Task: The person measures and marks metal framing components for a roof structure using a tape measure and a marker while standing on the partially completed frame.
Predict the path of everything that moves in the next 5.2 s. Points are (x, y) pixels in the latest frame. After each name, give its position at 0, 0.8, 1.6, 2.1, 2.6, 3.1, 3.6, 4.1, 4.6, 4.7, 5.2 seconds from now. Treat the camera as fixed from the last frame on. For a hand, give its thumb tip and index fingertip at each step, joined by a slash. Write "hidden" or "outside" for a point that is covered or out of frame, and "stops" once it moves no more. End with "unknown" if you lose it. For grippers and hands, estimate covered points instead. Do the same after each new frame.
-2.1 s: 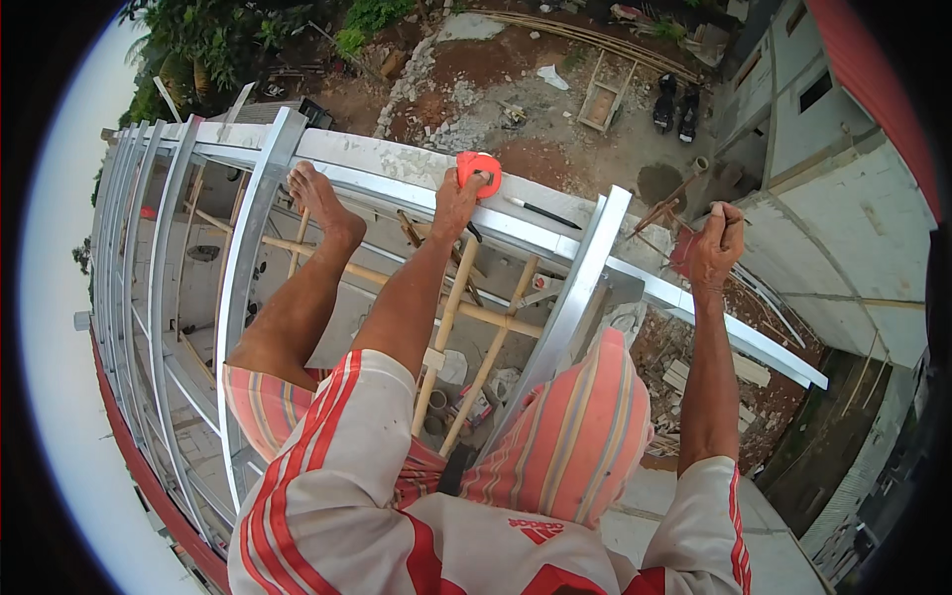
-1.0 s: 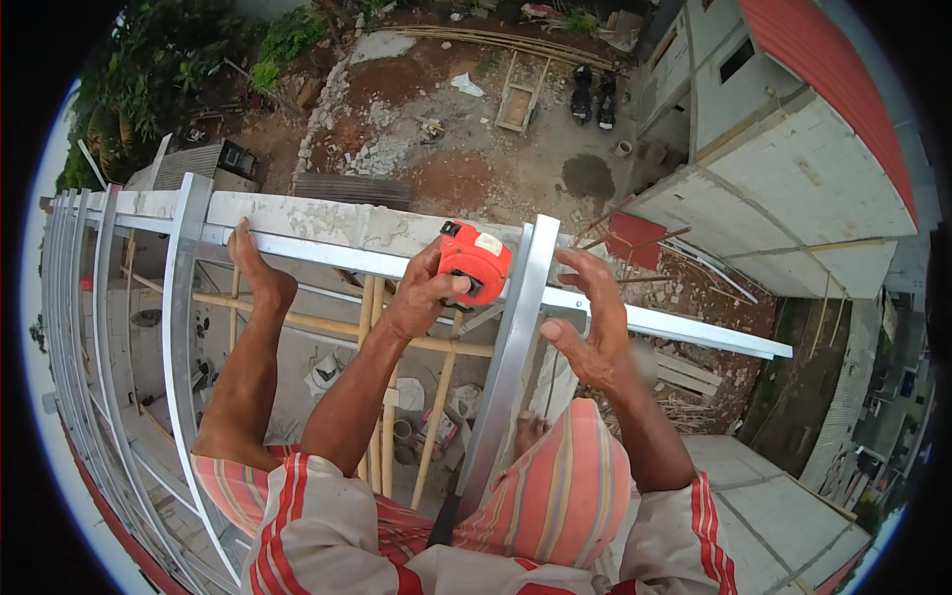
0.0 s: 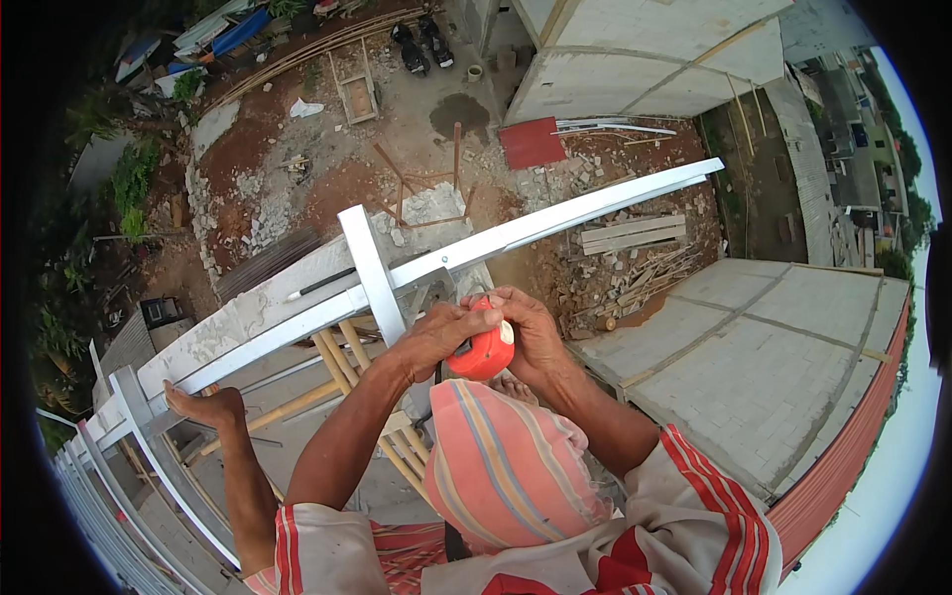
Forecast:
red tape measure: (482, 348) (487, 350) (491, 362) (507, 344) (505, 344) (502, 344) (513, 307) (502, 289) (502, 300) (507, 303) (502, 309)
left hand: (494, 312)/(498, 331) (508, 319)/(499, 337) (511, 323)/(512, 342) (523, 304)/(529, 319) (520, 307)/(523, 323) (508, 307)/(503, 312) (522, 266)/(503, 270) (506, 247)/(479, 249) (504, 260)/(475, 255) (507, 265)/(479, 259) (489, 276)/(479, 284)
right hand: (496, 298)/(491, 297) (646, 228)/(634, 222) (676, 216)/(638, 216) (545, 307)/(518, 301) (545, 286)/(532, 289) (586, 256)/(575, 257) (595, 227)/(583, 227) (585, 219)/(572, 220) (580, 220)/(569, 226) (580, 221)/(568, 227) (565, 229)/(553, 231)

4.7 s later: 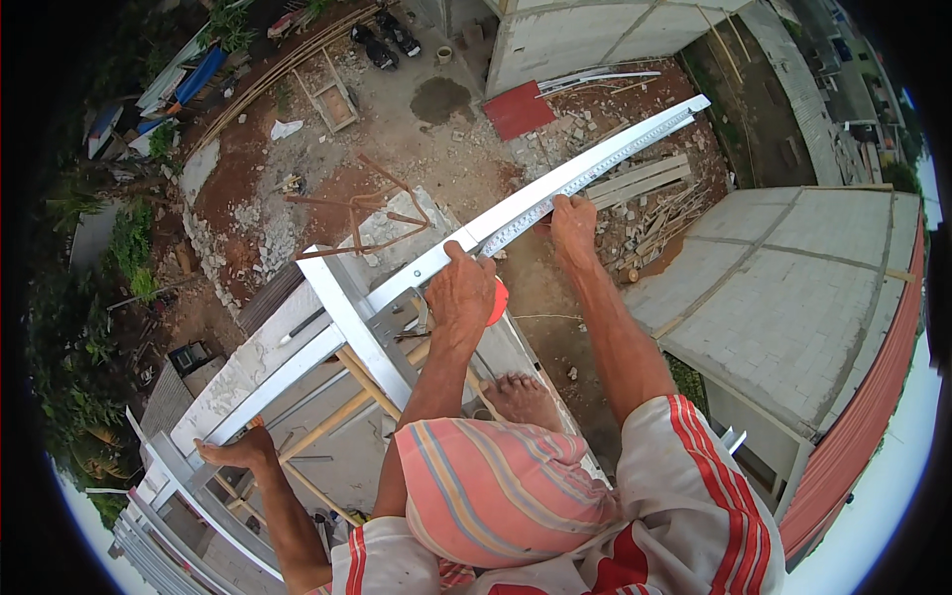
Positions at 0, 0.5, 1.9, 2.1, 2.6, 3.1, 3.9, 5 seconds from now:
left hand: (486, 262)/(456, 261) (471, 276)/(464, 284) (465, 268)/(456, 270) (465, 265)/(456, 268) (459, 270)/(457, 276) (456, 267)/(464, 267) stops
right hand: (557, 197)/(547, 205) (542, 209)/(530, 213) (536, 211)/(521, 213) (536, 212)/(521, 213) (531, 216)/(517, 215) (530, 215)/(516, 215) (528, 217)/(514, 216) (639, 144)/(649, 138)

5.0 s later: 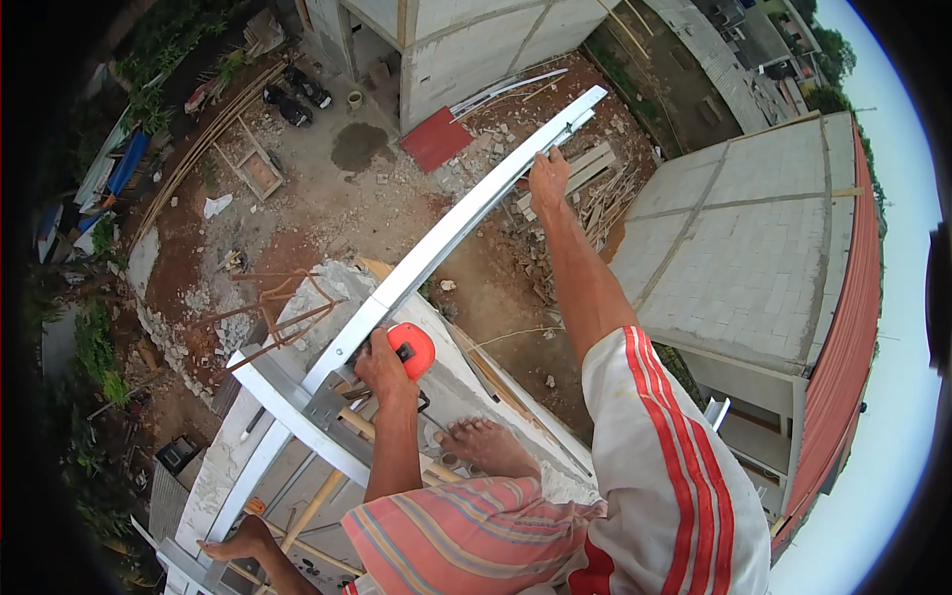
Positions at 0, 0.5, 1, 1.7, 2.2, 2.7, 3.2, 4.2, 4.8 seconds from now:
black marker with white cap: (254, 421) (254, 421) (254, 421) (254, 421) (254, 421) (241, 480) (233, 546) (579, 135) (563, 125)
left hand: (370, 330)/(374, 325) (366, 330)/(368, 326) (365, 332)/(368, 328) (377, 322)/(387, 328) (259, 435)/(244, 450) (211, 525)/(191, 549) (305, 398)/(284, 402) (367, 336)/(370, 329) (365, 337)/(368, 331)
right hand: (524, 155)/(534, 145) (523, 157)/(517, 152) (538, 152)/(536, 155) (544, 176)/(554, 166) (325, 413)/(302, 404) (265, 431)/(257, 427) (278, 510)/(267, 498) (557, 144)/(558, 145) (555, 135)/(560, 136)

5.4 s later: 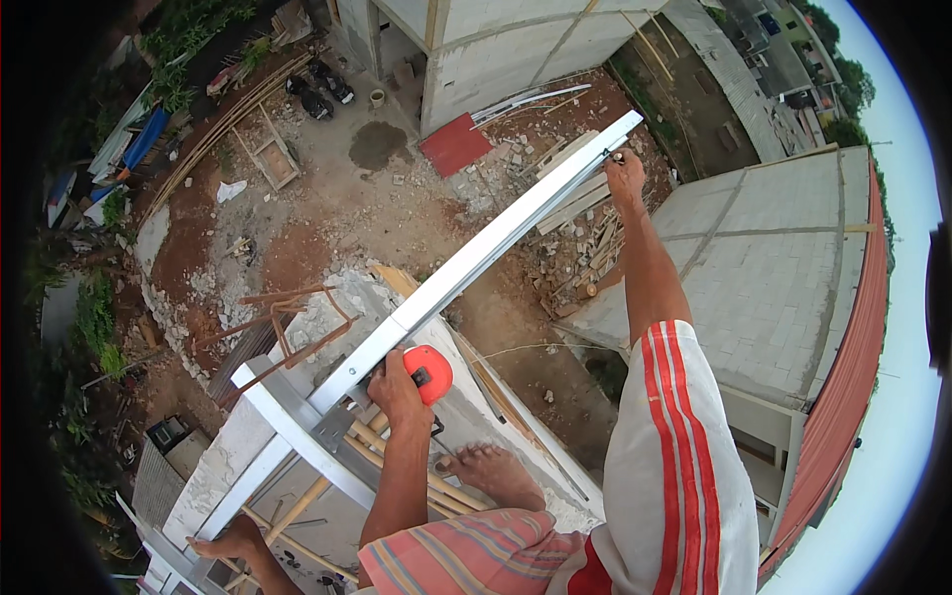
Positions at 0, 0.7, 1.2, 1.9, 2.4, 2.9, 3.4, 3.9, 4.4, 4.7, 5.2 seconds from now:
black marker with white cap: (617, 158) (626, 158) (646, 168) (633, 158) (634, 163) (636, 166) (641, 165) (646, 164) (653, 160) (653, 157) (652, 151)
right hand: (611, 162)/(613, 157) (615, 155)/(620, 152) (625, 154)/(630, 153) (615, 152)/(625, 147) (615, 155)/(620, 149) (615, 153)/(623, 150) (615, 149)/(624, 148) (619, 150)/(624, 151) stops

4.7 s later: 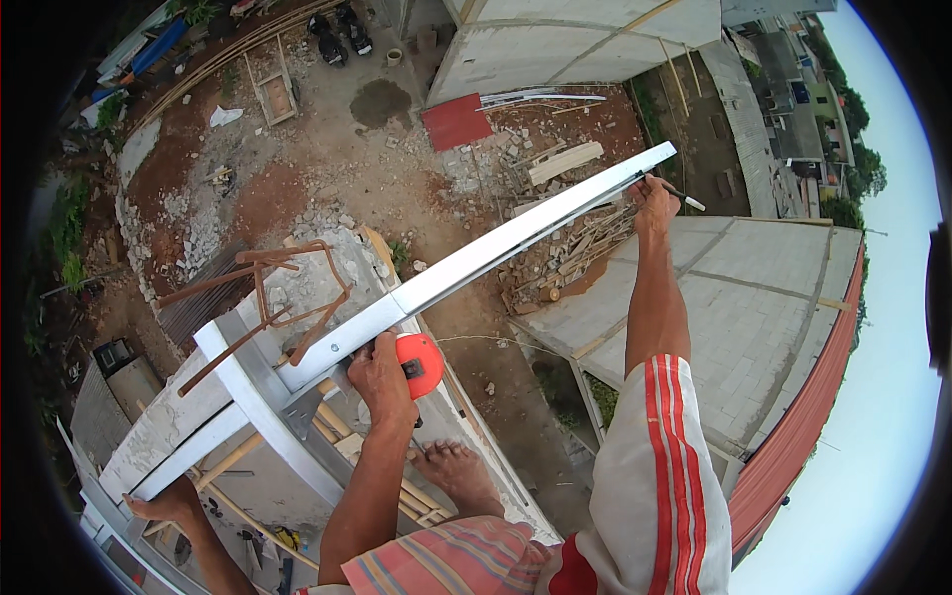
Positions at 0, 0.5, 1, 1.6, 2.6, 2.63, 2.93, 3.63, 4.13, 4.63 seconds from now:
red tape measure: (418, 364) (416, 365) (418, 365) (435, 423) (190, 551) (184, 550) (174, 493) (179, 450) (197, 458) (229, 489)
black marker with white cap: (675, 192) (676, 186) (684, 220) (692, 295) (267, 493) (224, 482) (148, 421) (194, 400) (201, 403) (186, 439)
left hand: (388, 331)/(386, 321) (389, 331)/(387, 321) (391, 329)/(390, 321) (444, 376)/(438, 394) (157, 534)/(161, 493) (145, 534)/(145, 493) (137, 483)/(139, 462) (152, 450)/(157, 446) (167, 464)/(169, 442) (182, 470)/(198, 435)
right hand: (650, 176)/(651, 177) (650, 173)/(648, 175) (660, 207)/(659, 210) (665, 279)/(668, 278) (292, 498)/(273, 475) (267, 494)/(247, 470) (197, 411)/(194, 396) (227, 369)/(226, 363) (232, 367)/(223, 356) (115, 451)/(136, 434)

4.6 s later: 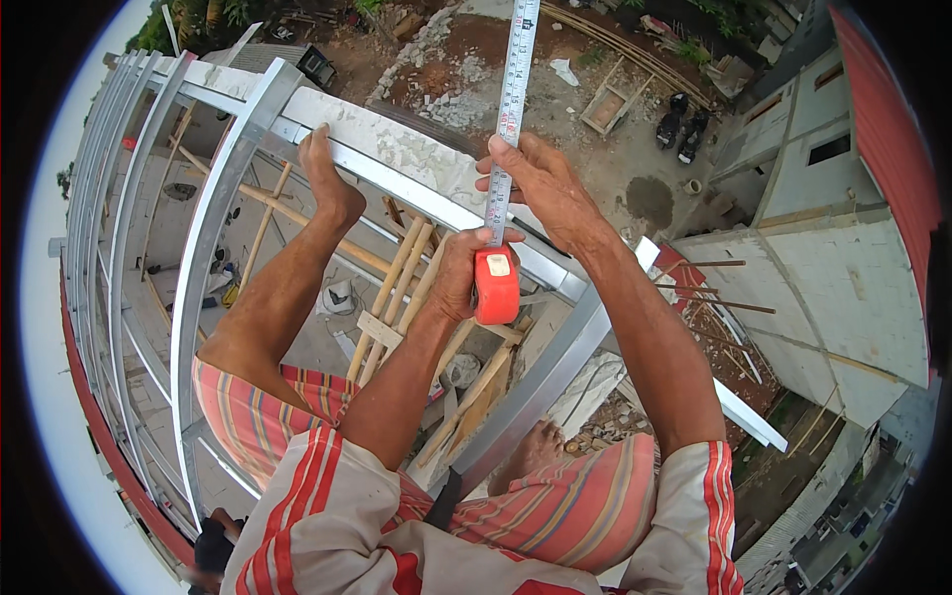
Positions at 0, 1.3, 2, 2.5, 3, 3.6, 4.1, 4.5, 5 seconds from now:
red tape measure: (495, 284) (513, 281) (449, 176) (415, 159) (433, 153) (424, 152) (416, 151) stops
left hand: (478, 224)/(513, 234) (518, 246)/(529, 229) (459, 140)/(460, 126) (439, 135)/(427, 118) (459, 119)/(443, 89) (557, 250)/(554, 233) (697, 320)/(700, 219) (721, 262)/(714, 255) (722, 295)/(723, 270)
right hand: (498, 143)/(494, 162) (519, 125)/(505, 149) (647, 277)/(627, 266) (649, 371)/(644, 377) (734, 310)/(768, 282) (754, 284)/(748, 283) (744, 280)/(729, 289) (740, 288)/(733, 290) (695, 326)/(711, 306)

